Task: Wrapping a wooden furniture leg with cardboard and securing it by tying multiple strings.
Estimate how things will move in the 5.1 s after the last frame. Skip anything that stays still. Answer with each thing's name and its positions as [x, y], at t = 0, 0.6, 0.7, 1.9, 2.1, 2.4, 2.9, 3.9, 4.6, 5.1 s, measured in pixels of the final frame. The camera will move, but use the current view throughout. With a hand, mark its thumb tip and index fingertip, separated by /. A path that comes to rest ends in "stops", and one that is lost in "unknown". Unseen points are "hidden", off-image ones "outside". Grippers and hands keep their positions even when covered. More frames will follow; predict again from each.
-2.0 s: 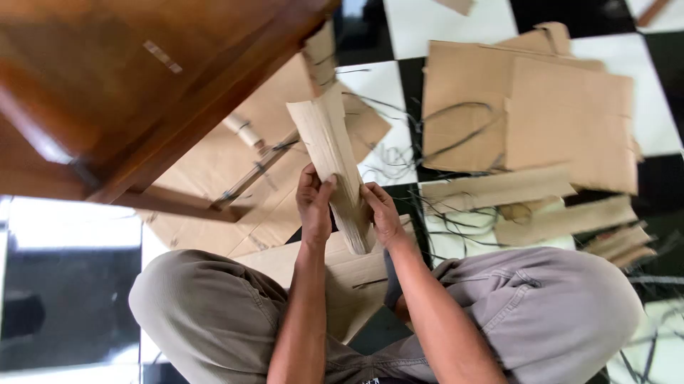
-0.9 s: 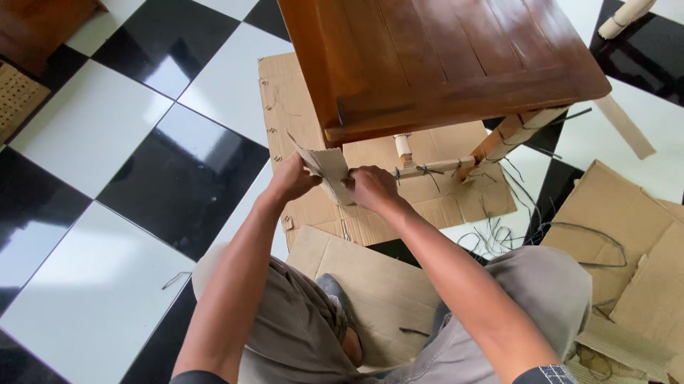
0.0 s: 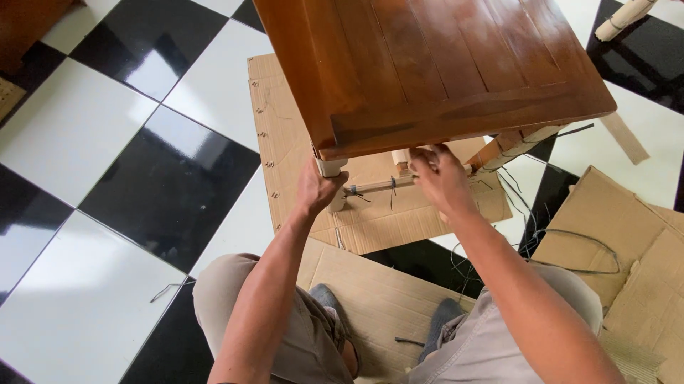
corrugated cardboard wrap: [333, 176] [340, 168] [341, 165] [374, 177] [372, 173] [372, 169] [377, 175] [380, 176] stops
glossy wooden chair: [427, 75] [432, 65] [427, 61] [396, 48] [396, 51] [389, 70] stops
dark plastic string: hidden hidden hidden hidden hidden hidden [466, 234] [467, 201] [441, 161] [423, 218]
left hand: [347, 176]/[333, 154] [352, 172]/[339, 154] [351, 168]/[339, 152] [394, 181]/[369, 167] [392, 178]/[363, 157] [389, 174]/[358, 149] [396, 179]/[368, 156] [399, 185]/[376, 158] [403, 184]/[386, 153] [412, 192]/[397, 149]
right hand: [410, 150]/[419, 148] [468, 122]/[489, 119] [468, 109]/[492, 102] [517, 136]/[507, 114] [518, 168]/[513, 154] [480, 231]/[478, 227] [464, 258]/[467, 243] [471, 182]/[467, 173] [429, 153]/[432, 147] [382, 195]/[389, 167]

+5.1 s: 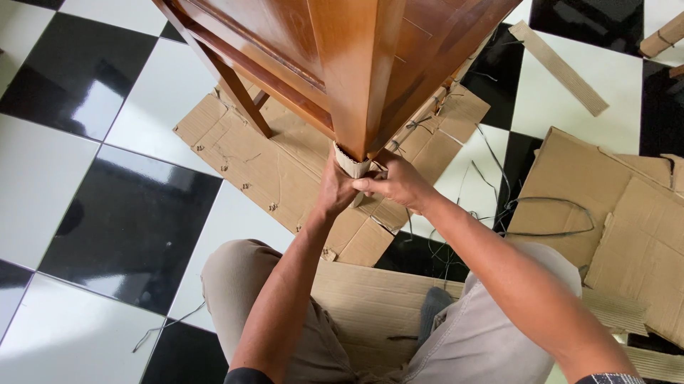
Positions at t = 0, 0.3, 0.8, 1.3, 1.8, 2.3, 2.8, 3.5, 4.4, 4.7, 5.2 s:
dark plastic string: [400, 203] [372, 184] [329, 155] [316, 152] [335, 164] [349, 168] [353, 172] [351, 179] [351, 181] [352, 182] [356, 183]
left hand: [385, 179]/[365, 139] [358, 189]/[350, 139] [331, 143]/[337, 140] [290, 154]/[295, 156] [332, 163]/[338, 165] [337, 163]/[341, 166] [353, 174]/[357, 176] [359, 186]/[360, 188] [362, 197]/[363, 192] stops
right hand: [356, 186]/[360, 158] [343, 171]/[356, 157] [341, 168]/[352, 161] [341, 170]/[351, 165] [342, 165]/[353, 154] [368, 172]/[380, 159] [369, 187]/[361, 184] [367, 222]/[366, 224] [354, 181]/[349, 174] [355, 182]/[351, 176] [368, 185]/[364, 180]

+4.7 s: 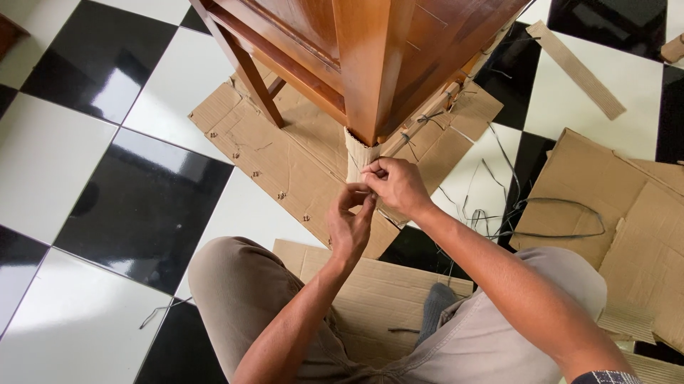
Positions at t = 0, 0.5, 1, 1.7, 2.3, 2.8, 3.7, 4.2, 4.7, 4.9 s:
left hand: [375, 196]/[372, 190] [375, 196]/[375, 190] [367, 184]/[369, 183] [369, 179]/[370, 185] [364, 187]/[364, 185] [343, 166]/[357, 170] [367, 184]/[367, 172] [365, 180]/[361, 176] [355, 175]/[355, 173] [357, 178]/[362, 173]
right hand: [367, 179]/[363, 173] [379, 182]/[375, 178] [382, 200]/[382, 201] [375, 193]/[376, 178] [377, 185]/[368, 179] [370, 177]/[371, 180] [374, 176]/[377, 186] [380, 178]/[377, 170] [382, 171]/[384, 170] [385, 172]/[382, 171]

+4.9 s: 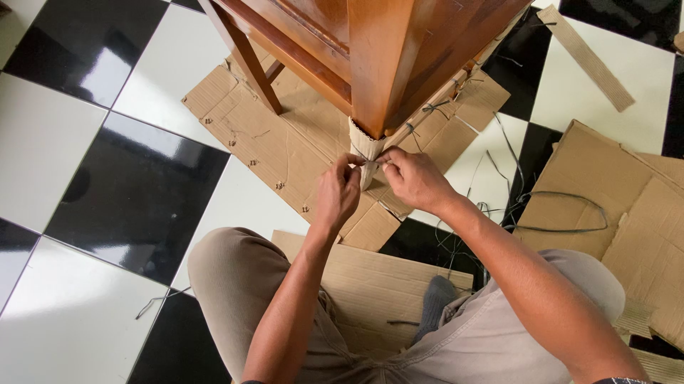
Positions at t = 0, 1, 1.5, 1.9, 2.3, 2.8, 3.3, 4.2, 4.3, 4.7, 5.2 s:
left hand: [357, 171]/[362, 166] [359, 168]/[364, 161] [375, 169]/[374, 169] [379, 174]/[380, 170] [379, 183]/[380, 174] [376, 184]/[369, 173] [369, 168]/[372, 171] [368, 159]/[370, 166] stops
right hand: [387, 166]/[383, 164] [389, 158]/[386, 158] [391, 178]/[388, 178] [390, 173]/[389, 169] [379, 166]/[382, 165] [376, 166]/[374, 165] [377, 169]/[375, 166] [379, 165]/[378, 162] [380, 165]/[382, 161] [381, 164]/[378, 160] [381, 169]/[377, 165]

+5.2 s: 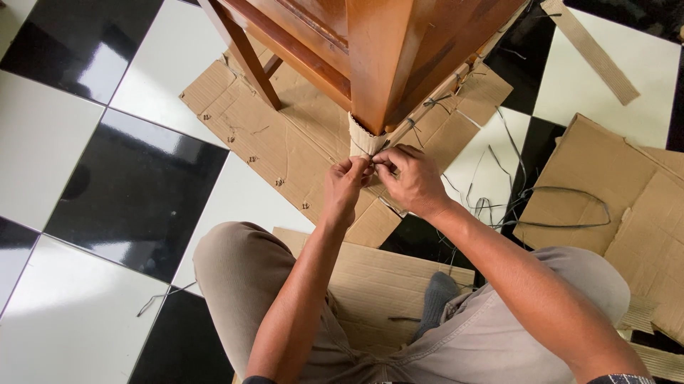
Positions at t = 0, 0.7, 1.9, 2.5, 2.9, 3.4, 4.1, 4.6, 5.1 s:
dark plastic string: hidden hidden hidden hidden hidden hidden hidden [443, 226] [395, 198]
left hand: [365, 156]/[369, 164] [373, 165]/[374, 159] [358, 161]/[361, 156] [358, 159]/[359, 155] [365, 157]/[364, 157] [362, 149]/[360, 152] [383, 185]/[380, 186] [389, 204]/[387, 203] [391, 199]/[389, 204]
right hand: [380, 167]/[376, 163] [381, 167]/[376, 163] [387, 163]/[385, 157] [399, 159]/[398, 153] [399, 163]/[402, 159] [404, 163]/[409, 163] [445, 194]/[446, 189] [444, 251]/[450, 239] [403, 209]/[396, 207]

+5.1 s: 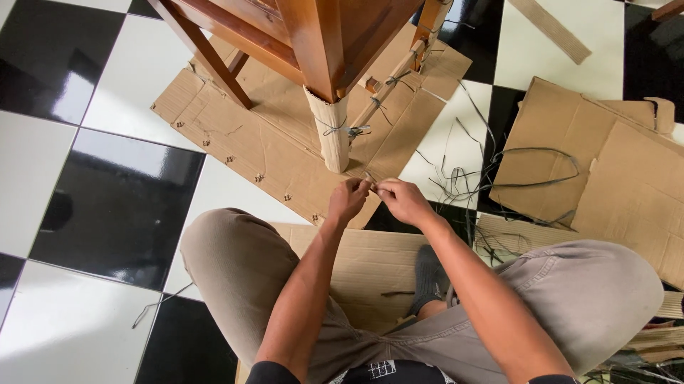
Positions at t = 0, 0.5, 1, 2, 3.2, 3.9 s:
dark plastic string: [372, 182] [363, 178] [353, 174] [368, 98] [361, 129] [339, 163]
left hand: [369, 183]/[368, 189] [347, 162]/[347, 168] [360, 173]/[359, 178] [313, 119]/[315, 104] [311, 140]/[310, 138] [338, 156]/[336, 158]
right hand: [380, 191]/[374, 190] [380, 190]/[383, 189] [364, 196]/[368, 173] [374, 99]/[377, 107] [360, 132]/[364, 132] [356, 157]/[354, 157]

